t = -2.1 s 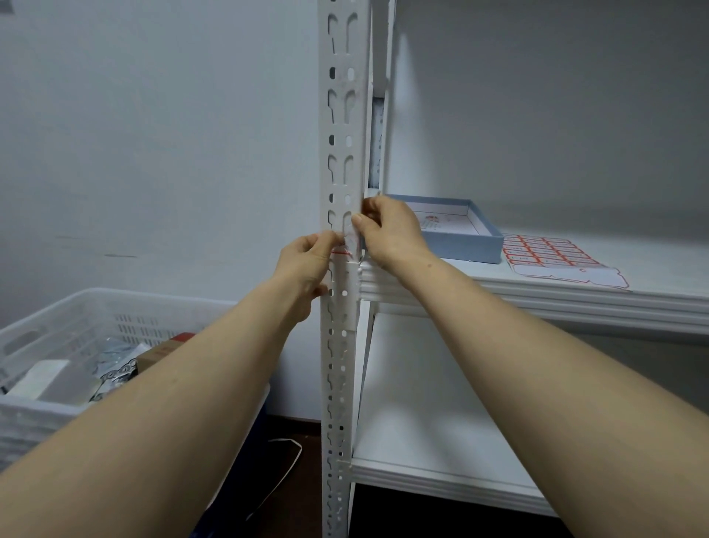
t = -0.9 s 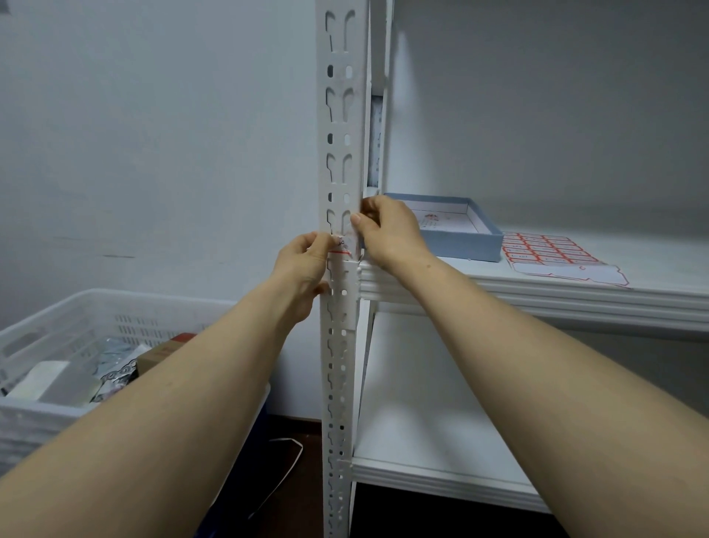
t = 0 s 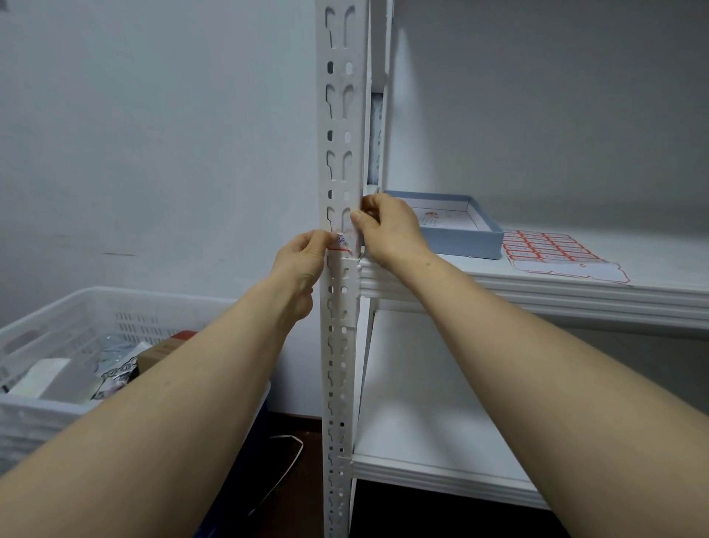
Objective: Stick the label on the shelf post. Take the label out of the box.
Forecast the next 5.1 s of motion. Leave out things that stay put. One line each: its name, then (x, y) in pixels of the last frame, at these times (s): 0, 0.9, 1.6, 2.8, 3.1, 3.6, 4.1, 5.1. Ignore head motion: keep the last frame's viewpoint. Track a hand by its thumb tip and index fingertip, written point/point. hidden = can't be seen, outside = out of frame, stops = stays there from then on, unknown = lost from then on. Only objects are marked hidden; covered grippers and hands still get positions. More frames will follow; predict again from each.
left hand: (335, 236)/(338, 239) (342, 234)/(345, 238) (336, 233)/(311, 213) (314, 207)/(317, 221) (322, 210)/(317, 225) (332, 224)/(317, 219) (335, 222)/(320, 225) (414, 212)/(432, 213)
right hand: (355, 207)/(354, 206) (355, 207)/(354, 208) (355, 207)/(354, 208) (356, 206)/(357, 207) (356, 206)/(357, 211) (356, 206)/(356, 207) (355, 206)/(357, 206) (420, 212)/(421, 202)

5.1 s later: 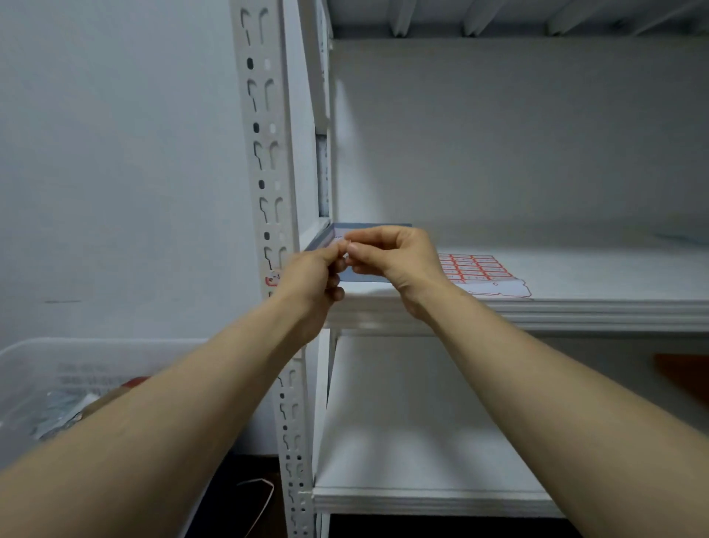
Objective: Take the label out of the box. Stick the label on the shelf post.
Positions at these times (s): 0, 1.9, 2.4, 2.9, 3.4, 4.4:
left hand: (342, 248)/(357, 249) (353, 225)/(359, 228) (249, 220)/(264, 210) (270, 239)/(290, 268) (265, 247)/(281, 271) (266, 247)/(278, 275)
right hand: (345, 248)/(345, 239) (388, 233)/(388, 237) (388, 222)/(371, 216) (280, 271)/(290, 269) (281, 263)/(289, 270) (277, 262)/(286, 267)

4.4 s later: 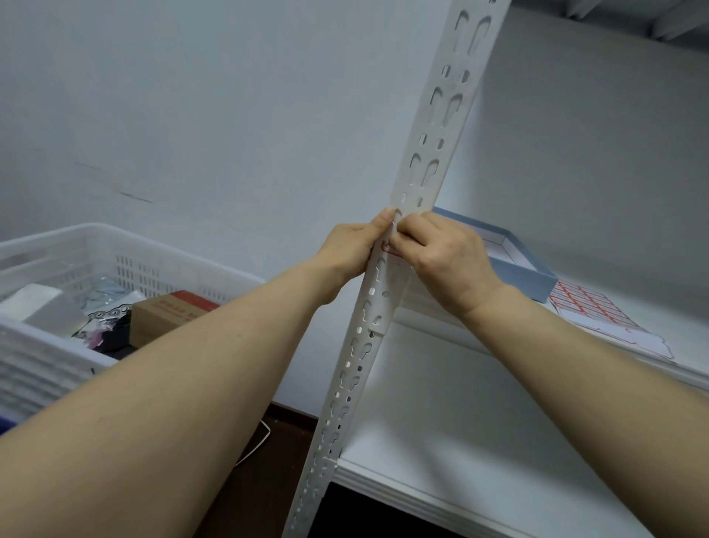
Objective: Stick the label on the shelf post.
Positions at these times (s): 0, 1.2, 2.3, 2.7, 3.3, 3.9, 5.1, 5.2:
right hand: (401, 229)/(409, 238) (406, 239)/(411, 239) (403, 245)/(405, 243) (396, 242)/(403, 235) (395, 222)/(404, 231) (419, 223)/(416, 233) (446, 215)/(445, 227) (469, 212)/(449, 227)

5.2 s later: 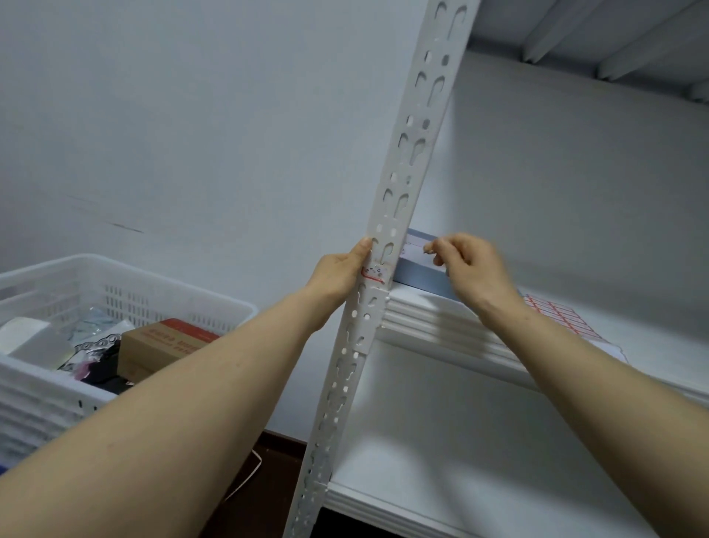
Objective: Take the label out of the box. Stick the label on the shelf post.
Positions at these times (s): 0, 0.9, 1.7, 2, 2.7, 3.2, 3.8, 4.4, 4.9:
left hand: (371, 235)/(377, 271) (459, 230)/(484, 236) (452, 233)/(466, 233) (450, 232)/(464, 235) (456, 233)/(472, 241) (454, 231)/(459, 216) (372, 296)/(344, 264) (383, 287)/(380, 268) (380, 283)/(381, 267)
right hand: (440, 238)/(423, 252) (503, 233)/(503, 233) (483, 237)/(481, 238) (476, 236)/(484, 242) (492, 272)/(481, 254) (471, 238)/(469, 220) (407, 280)/(405, 263) (400, 285)/(383, 258) (401, 287)/(384, 260)

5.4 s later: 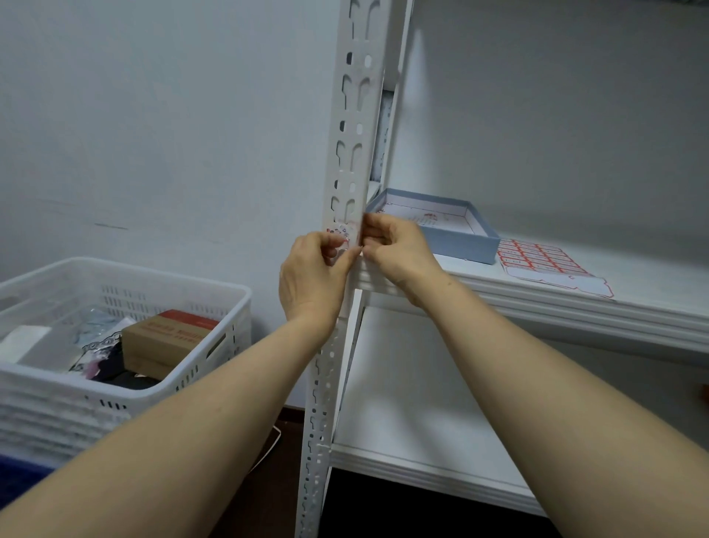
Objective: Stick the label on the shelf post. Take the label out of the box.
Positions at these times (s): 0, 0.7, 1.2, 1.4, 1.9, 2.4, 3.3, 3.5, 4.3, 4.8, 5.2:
left hand: (355, 242)/(337, 240) (345, 237)/(342, 238) (337, 239)/(335, 243) (339, 242)/(340, 246) (380, 229)/(392, 245) (356, 198)/(369, 193) (345, 253)/(348, 231) (349, 250)/(349, 231) (344, 243)/(345, 227) stops
right hand: (369, 255)/(349, 222) (364, 254)/(347, 223) (367, 255)/(349, 224) (366, 250)/(355, 217) (388, 231)/(381, 227) (459, 200)/(451, 213) (367, 208)/(347, 190) (366, 207)/(348, 188) stops

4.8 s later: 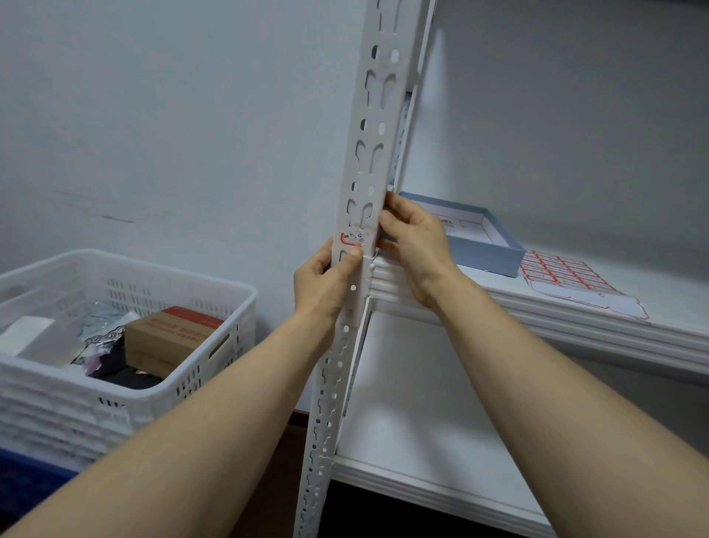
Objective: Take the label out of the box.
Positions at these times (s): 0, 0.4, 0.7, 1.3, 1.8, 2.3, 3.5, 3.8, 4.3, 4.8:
left hand: (359, 249)/(358, 232) (359, 247)/(359, 232) (360, 249)/(362, 232) (359, 246)/(346, 244) (356, 239)/(351, 248) (348, 241)/(346, 246) (448, 207)/(463, 227) (480, 189)/(485, 207) (483, 198)/(470, 202) (358, 252)/(324, 213)
right hand: (381, 214)/(368, 193) (379, 213)/(367, 190) (378, 214)/(366, 190) (377, 216)/(371, 189) (374, 218)/(367, 192) (374, 218)/(369, 190) (461, 208)/(449, 199) (515, 190)/(498, 192) (507, 208)/(494, 194) (414, 226)/(409, 214)

